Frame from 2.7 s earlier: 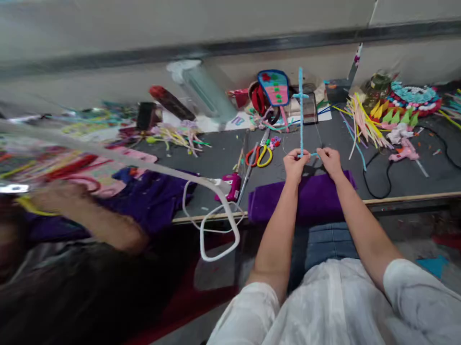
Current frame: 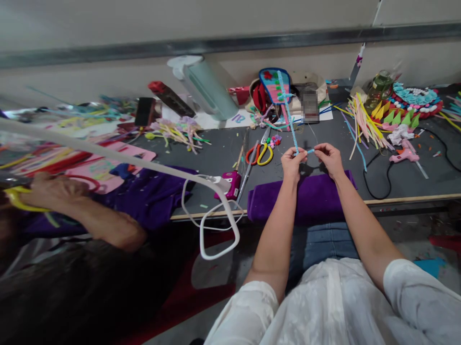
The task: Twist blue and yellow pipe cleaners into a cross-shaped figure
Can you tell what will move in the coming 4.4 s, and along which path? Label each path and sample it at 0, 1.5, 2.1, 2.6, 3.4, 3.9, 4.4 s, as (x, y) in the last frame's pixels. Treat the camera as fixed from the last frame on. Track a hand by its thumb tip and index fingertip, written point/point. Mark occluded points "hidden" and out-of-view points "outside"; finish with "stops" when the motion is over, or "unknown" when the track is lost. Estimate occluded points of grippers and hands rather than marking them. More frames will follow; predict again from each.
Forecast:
light blue pipe cleaner figure with thin wire: (290, 117) (304, 112) (299, 114) (295, 124) (297, 110) (301, 116) (295, 116)
right hand: (315, 152)/(316, 150) (315, 152)/(317, 155) (315, 151)/(320, 159) (313, 156)/(314, 156) (317, 148)/(320, 155) (318, 150)/(318, 149) (315, 152)/(316, 154)

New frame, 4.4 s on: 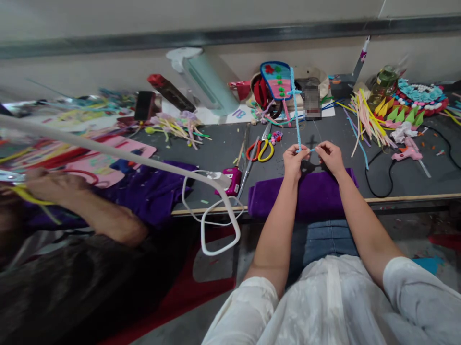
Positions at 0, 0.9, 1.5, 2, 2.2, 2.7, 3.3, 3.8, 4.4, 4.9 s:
light blue pipe cleaner figure with thin wire: (296, 112) (300, 119) (298, 107) (303, 112) (298, 114) (297, 115) (290, 127) (294, 112) (300, 116) (295, 113)
left hand: (310, 150)/(305, 150) (309, 152)/(304, 150) (311, 151)/(308, 150) (312, 152)/(310, 150) (310, 151)/(307, 150) (309, 149)/(307, 148) (305, 151)/(303, 152) (306, 142)/(307, 148) (310, 142)/(311, 146) (298, 137)/(311, 144)
right hand: (316, 148)/(317, 151) (315, 152)/(316, 153) (317, 146)/(319, 151) (318, 148)/(318, 147) (316, 148)/(316, 148) (316, 147)/(315, 146) (310, 148)/(313, 150) (312, 144)/(311, 149) (320, 143)/(315, 143) (318, 141)/(316, 140)

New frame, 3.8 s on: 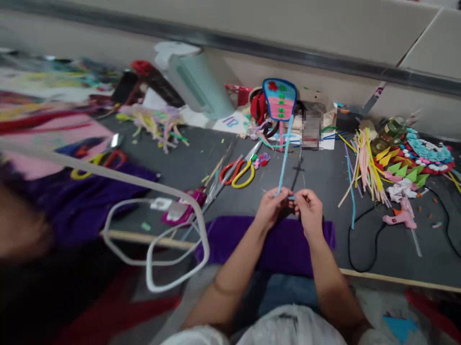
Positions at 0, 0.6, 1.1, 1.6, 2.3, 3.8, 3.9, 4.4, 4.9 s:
light blue pipe cleaner figure with thin wire: (286, 153) (292, 157) (287, 153) (285, 153) (283, 162) (284, 156) (287, 150) (279, 159) (296, 176)
left hand: (290, 192)/(291, 196) (297, 189)/(299, 190) (284, 181)/(299, 188) (295, 187)/(305, 191) (303, 198)/(303, 197) (300, 197)/(301, 195) (300, 196)/(301, 196) (299, 199)/(300, 198) (296, 210)/(297, 211)
right hand: (298, 195)/(296, 198) (309, 190)/(304, 187) (306, 190)/(306, 186) (306, 190)/(307, 190) (306, 193)/(306, 191) (305, 193)/(306, 190) (305, 193)/(306, 192) (307, 197)/(306, 196) (300, 212)/(302, 207)

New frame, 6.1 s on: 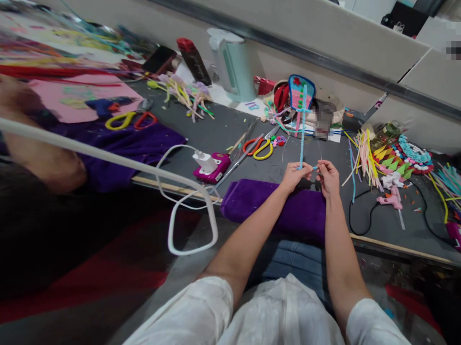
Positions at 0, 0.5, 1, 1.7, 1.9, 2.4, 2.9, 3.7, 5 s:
light blue pipe cleaner figure with thin wire: (303, 130) (301, 140) (301, 134) (343, 153) (354, 167) (309, 130) (303, 138) (307, 133) (340, 202)
left hand: (314, 168)/(313, 171) (313, 168)/(311, 171) (314, 168)/(312, 171) (314, 173)/(318, 174) (316, 176)/(318, 176) (313, 169)/(312, 172) (313, 170)/(312, 172) (313, 169)/(312, 172) (314, 177)/(315, 181)
right hand: (320, 165)/(319, 163) (316, 169)/(315, 167) (316, 168)/(316, 168) (318, 167)/(319, 170) (318, 169)/(320, 171) (318, 168)/(318, 166) (316, 168)/(316, 167) (315, 170)/(315, 168) (315, 172)/(317, 175)

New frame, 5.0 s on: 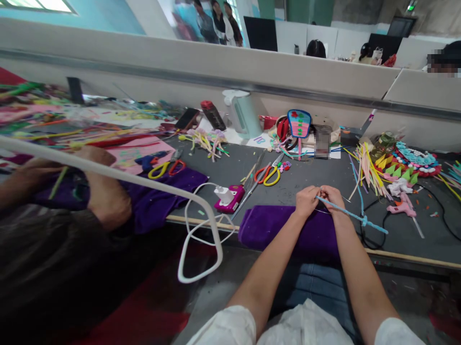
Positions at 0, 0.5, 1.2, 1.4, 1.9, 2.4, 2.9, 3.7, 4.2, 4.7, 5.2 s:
light blue pipe cleaner figure with thin wire: (349, 214) (316, 158) (303, 161) (306, 159) (302, 156) (305, 163) (308, 163) (316, 180) stops
left hand: (320, 193)/(322, 197) (318, 188)/(318, 186) (310, 181)/(309, 178) (311, 183)/(312, 179) (311, 182)/(311, 179) (313, 185)/(312, 177) (318, 188)/(317, 179) (295, 176)/(296, 177) (295, 177)/(294, 179) stops
right hand: (321, 188)/(323, 190) (322, 185)/(321, 186) (326, 182)/(324, 183) (323, 183)/(322, 185) (322, 183)/(319, 184) (320, 185)/(318, 186) (321, 185)/(322, 188) (339, 179)/(335, 177) (342, 179)/(343, 179) stops

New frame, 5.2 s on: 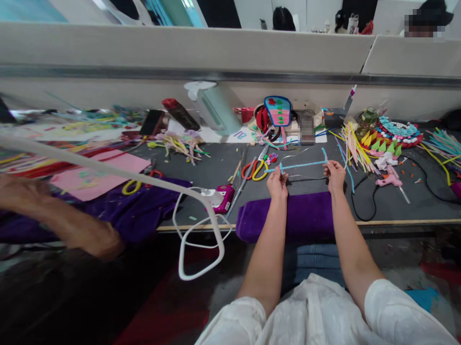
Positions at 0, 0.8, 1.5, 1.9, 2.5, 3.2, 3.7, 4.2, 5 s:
left hand: (278, 166)/(280, 169) (275, 167)/(276, 171) (277, 167)/(277, 171) (276, 166)/(277, 173) (276, 167)/(276, 173) (274, 167)/(273, 172) (274, 166)/(275, 170) (292, 169)/(288, 167) (284, 166)/(288, 167)
right hand: (328, 162)/(328, 163) (323, 164)/(324, 163) (325, 164)/(326, 163) (324, 165)/(325, 163) (323, 166)/(323, 165) (320, 168)/(321, 168) (322, 167)/(324, 166) stops

